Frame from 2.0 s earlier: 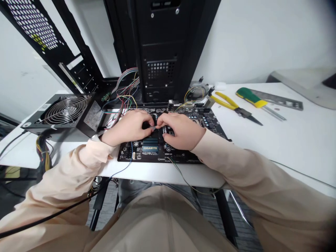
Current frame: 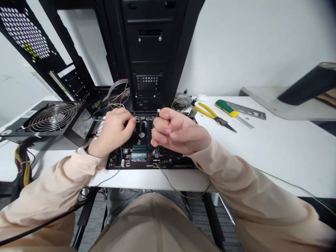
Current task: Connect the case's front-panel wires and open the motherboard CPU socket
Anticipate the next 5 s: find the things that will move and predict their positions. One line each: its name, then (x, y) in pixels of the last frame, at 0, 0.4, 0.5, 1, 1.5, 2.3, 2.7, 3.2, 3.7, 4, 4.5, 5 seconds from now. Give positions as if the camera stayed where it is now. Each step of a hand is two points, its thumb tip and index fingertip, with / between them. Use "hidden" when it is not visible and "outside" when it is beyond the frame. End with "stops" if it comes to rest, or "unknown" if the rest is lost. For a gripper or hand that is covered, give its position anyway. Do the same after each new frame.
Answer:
left hand: (135, 118)/(132, 128) (136, 119)/(134, 129) (136, 120)/(135, 129) (138, 121)/(135, 128) (132, 124)/(123, 123) (123, 137)/(121, 130) (125, 134)/(122, 130) (126, 126)/(122, 128) (128, 124)/(123, 129) (132, 126)/(128, 132) (137, 124)/(135, 134) (143, 135)/(143, 138)
right hand: (170, 140)/(168, 120) (166, 139)/(165, 121) (165, 138)/(165, 122) (160, 139)/(164, 121) (159, 132)/(166, 119) (149, 138)/(148, 127) (149, 137)/(146, 128) (153, 132)/(155, 130) (155, 133)/(157, 134) (148, 134)/(145, 131) (163, 150)/(171, 135) (153, 145)/(167, 137)

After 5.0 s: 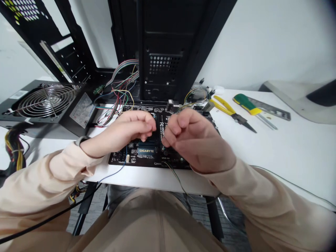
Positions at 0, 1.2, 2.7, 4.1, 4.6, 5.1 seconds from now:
left hand: (155, 129)/(154, 133) (161, 137)/(161, 135) (162, 130)/(152, 148) (161, 130)/(155, 149) (158, 121)/(157, 139) (154, 139)/(159, 144)
right hand: (170, 145)/(188, 135) (168, 147)/(161, 147) (159, 135)/(160, 142) (160, 136)/(158, 145) (164, 143)/(156, 143) (162, 146)/(158, 144)

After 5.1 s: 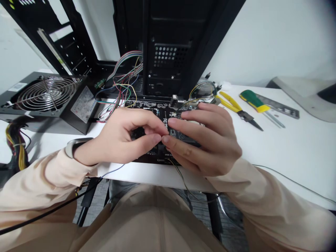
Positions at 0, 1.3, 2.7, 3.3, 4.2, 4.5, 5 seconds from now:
left hand: (160, 135)/(165, 140) (157, 140)/(162, 150) (158, 148)/(167, 155) (158, 146)/(164, 156) (157, 149)/(166, 160) (159, 149)/(166, 160) (159, 149)/(168, 157)
right hand: (167, 142)/(163, 140) (170, 161)/(158, 151) (174, 171)/(159, 158) (168, 172)/(160, 158) (173, 172)/(162, 160) (171, 173)/(161, 160) (173, 170)/(162, 156)

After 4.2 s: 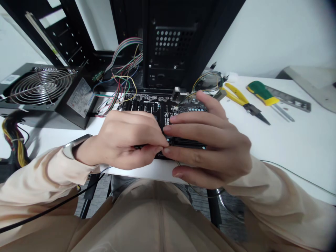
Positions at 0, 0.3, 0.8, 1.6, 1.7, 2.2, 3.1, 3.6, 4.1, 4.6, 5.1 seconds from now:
left hand: (158, 144)/(167, 156) (159, 144)/(166, 156) (159, 144)/(169, 153) (161, 113)/(161, 126) (153, 107)/(157, 117) (142, 132)/(146, 120) (159, 144)/(169, 151) (157, 146)/(167, 152) (165, 132)/(167, 131) (156, 129)/(165, 134) (156, 132)/(163, 141)
right hand: (175, 168)/(163, 156) (172, 169)/(161, 155) (174, 166)/(163, 152) (164, 145)/(158, 120) (174, 132)/(170, 115) (183, 114)/(192, 121) (171, 150)/(163, 152) (172, 149)/(162, 152) (167, 140)/(165, 140) (165, 130)/(167, 137) (158, 134)/(164, 140)

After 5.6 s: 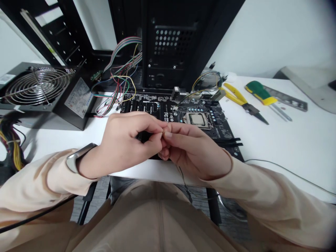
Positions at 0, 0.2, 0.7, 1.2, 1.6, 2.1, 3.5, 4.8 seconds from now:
left hand: (157, 133)/(162, 139) (156, 130)/(164, 137) (161, 131)/(166, 138) (156, 129)/(165, 138) (159, 131)/(166, 137) (160, 131)/(167, 136) (144, 117)/(143, 124) (143, 118)/(146, 122)
right hand: (159, 136)/(165, 140) (159, 134)/(165, 141) (160, 135)/(167, 140) (158, 134)/(164, 141) (161, 132)/(169, 140) (160, 133)/(167, 140) (216, 138)/(204, 140) (215, 138)/(204, 141)

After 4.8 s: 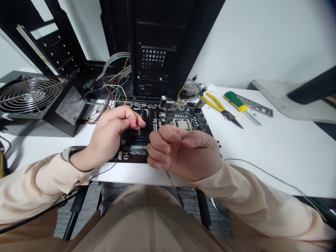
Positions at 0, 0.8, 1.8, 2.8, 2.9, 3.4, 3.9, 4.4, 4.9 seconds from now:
left hand: (131, 124)/(134, 128) (132, 124)/(135, 129) (144, 135)/(152, 137) (154, 130)/(142, 127) (154, 131)/(142, 128) (151, 127)/(142, 124) (153, 128)/(143, 124) (154, 130)/(141, 127) (152, 126)/(141, 124)
right hand: (186, 141)/(182, 144) (180, 142)/(181, 147) (158, 139)/(149, 143) (144, 151)/(145, 127) (143, 151)/(144, 129) (143, 148)/(144, 126) (142, 149)/(144, 125) (139, 153)/(143, 129) (139, 151)/(144, 124)

